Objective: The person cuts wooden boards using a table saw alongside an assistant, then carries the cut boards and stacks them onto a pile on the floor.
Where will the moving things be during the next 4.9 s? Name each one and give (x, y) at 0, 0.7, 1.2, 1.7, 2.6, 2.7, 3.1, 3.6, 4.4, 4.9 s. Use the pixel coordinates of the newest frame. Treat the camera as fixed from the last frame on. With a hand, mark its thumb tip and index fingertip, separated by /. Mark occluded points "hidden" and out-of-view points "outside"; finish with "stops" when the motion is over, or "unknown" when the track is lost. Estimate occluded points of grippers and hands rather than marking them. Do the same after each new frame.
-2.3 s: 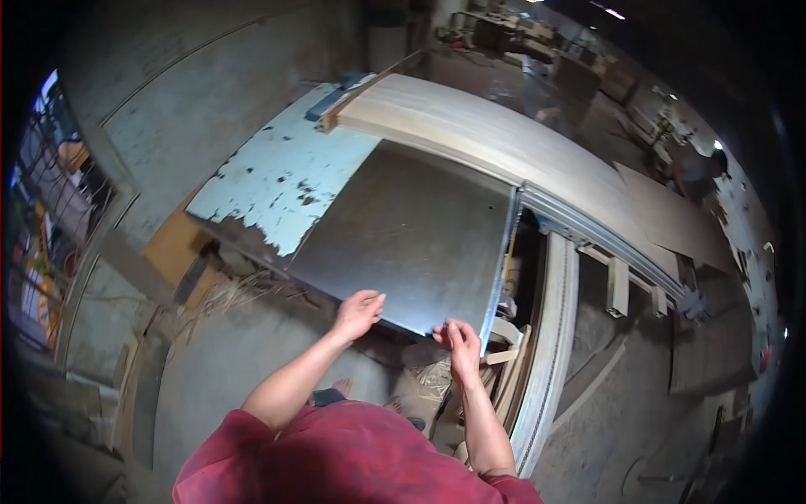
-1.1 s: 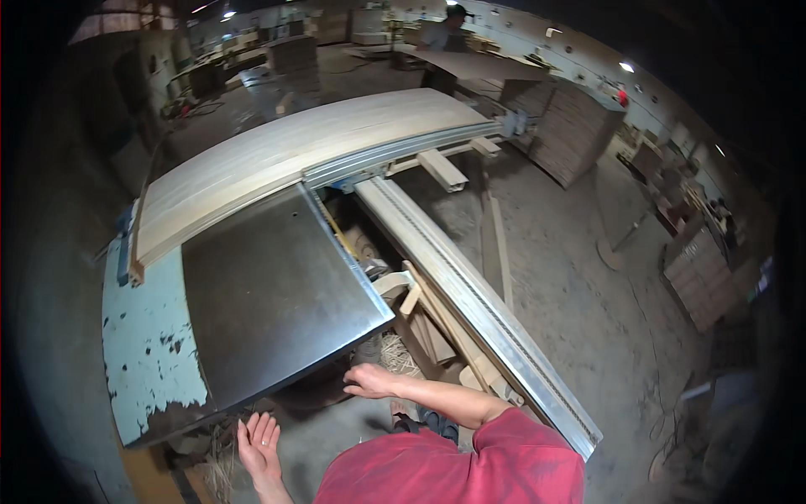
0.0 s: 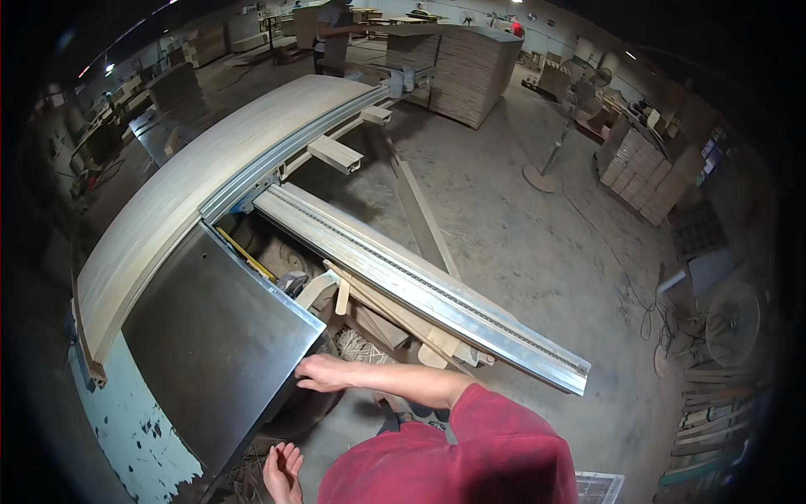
left hand: (269, 446)/(282, 441) (278, 464)/(286, 459) (208, 429)/(193, 431) (204, 423)/(189, 426) (198, 438)/(185, 444) (201, 425)/(187, 429) (201, 420)/(187, 427) (202, 418)/(187, 425) (204, 407)/(188, 414) (203, 418)/(189, 425)
right hand: (302, 386)/(302, 377) (251, 359)/(263, 355) (255, 360)/(266, 356) (252, 360)/(263, 358) (263, 259)/(248, 280) (201, 336)/(188, 359) (190, 439)/(185, 460) (162, 478)/(160, 492) outside (243, 376)/(250, 371)

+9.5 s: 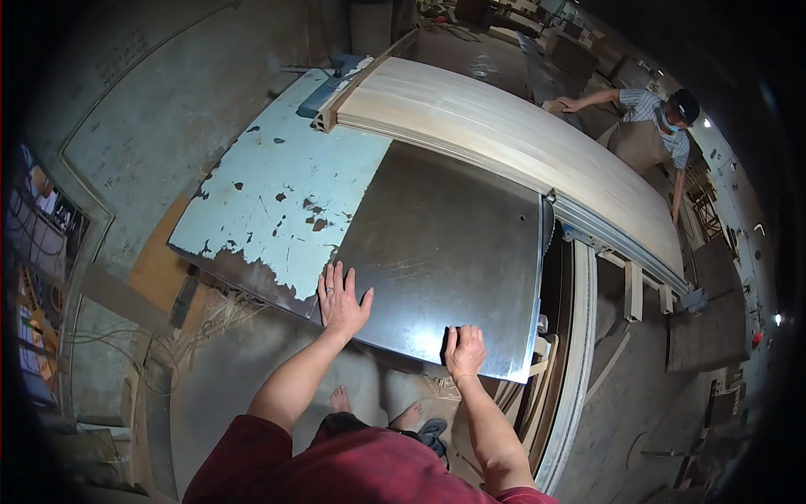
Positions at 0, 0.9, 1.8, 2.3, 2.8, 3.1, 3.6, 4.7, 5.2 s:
left hand: (369, 292)/(349, 269) (367, 295)/(351, 271) (361, 291)/(344, 268) (367, 307)/(358, 279) (361, 287)/(362, 259) stops

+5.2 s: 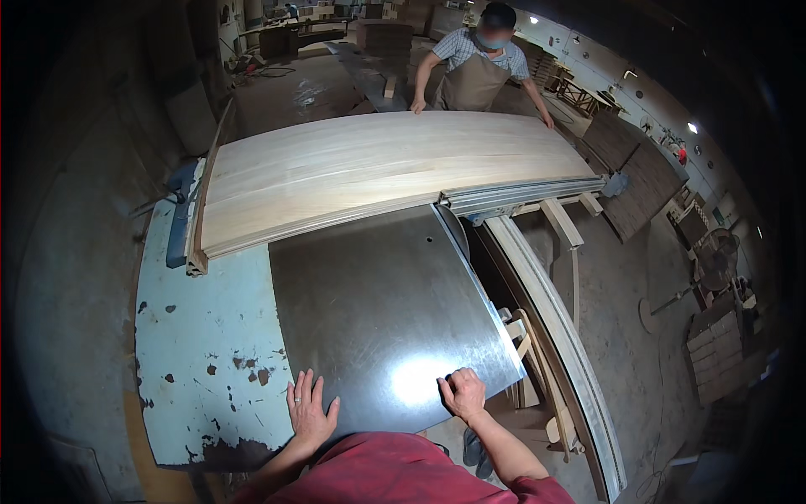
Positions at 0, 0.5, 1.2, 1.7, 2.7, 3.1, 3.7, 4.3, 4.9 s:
stack of pale wooden boards: (320, 169) (320, 169) (326, 176) (327, 176) (325, 180) (326, 188) (323, 185) (318, 203) (318, 208)
left hand: (336, 401)/(319, 379) (326, 254)/(306, 233) (329, 207)/(311, 189) (329, 219)/(310, 200) (324, 218)/(309, 204) (324, 156)/(311, 149) (323, 141)/(308, 150) stops
right hand: (442, 380)/(452, 384) (446, 380)/(457, 385) (443, 383)/(454, 388) (362, 233)/(369, 216) (342, 190)/(360, 171) stops

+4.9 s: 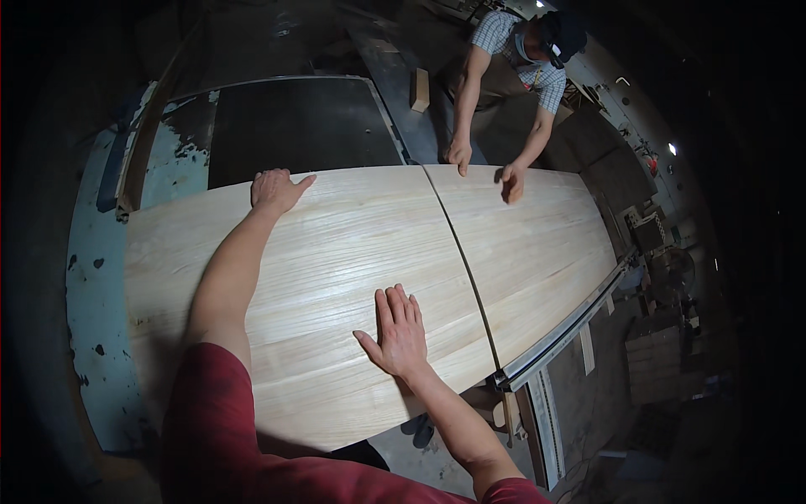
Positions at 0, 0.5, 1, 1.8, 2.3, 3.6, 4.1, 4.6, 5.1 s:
stack of pale wooden boards: (300, 300) (300, 315) (317, 342) (283, 385) (284, 414) (313, 420) (299, 408) (303, 440) (337, 487)
left hand: (313, 178)/(283, 181) (313, 197)/(285, 200) (258, 252)/(237, 227) (165, 428)/(167, 423) (173, 465)/(182, 458) (137, 420)/(147, 415) (140, 430)/(145, 425) (149, 428)/(156, 423) (165, 445)/(174, 431)

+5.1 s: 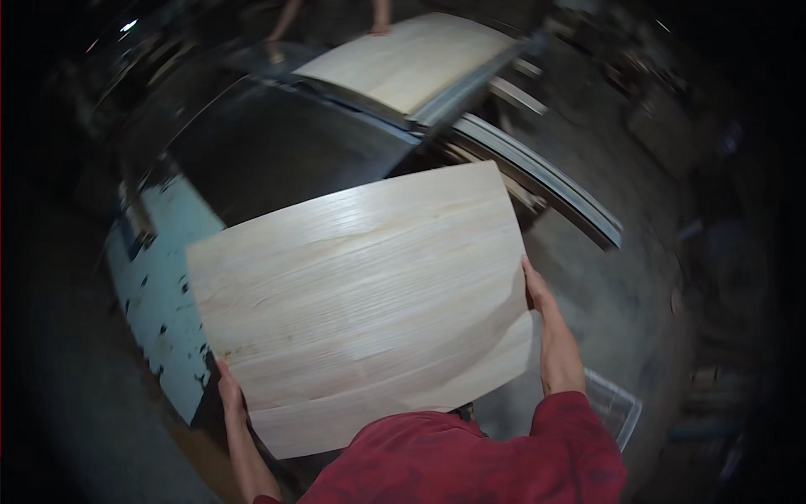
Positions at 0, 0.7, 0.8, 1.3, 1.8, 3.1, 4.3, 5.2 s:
stack of pale wooden boards: (368, 309) (612, 379) (622, 381) (661, 375) (641, 380) (632, 356) (620, 340) (597, 366)
left hand: (219, 360)/(235, 363) (546, 314)/(503, 304) (592, 301)/(556, 294) (678, 290)/(657, 285) (665, 288)/(650, 285) (667, 290)/(659, 290) (654, 370)/(655, 359) (635, 385)/(635, 372)
right hand: (522, 256)/(510, 267) (642, 424)/(625, 424) (641, 436)/(625, 435) (625, 488)/(615, 479) (597, 486)/(585, 482) (585, 425)/(569, 425) (558, 338)/(559, 328) (543, 367)/(536, 351)

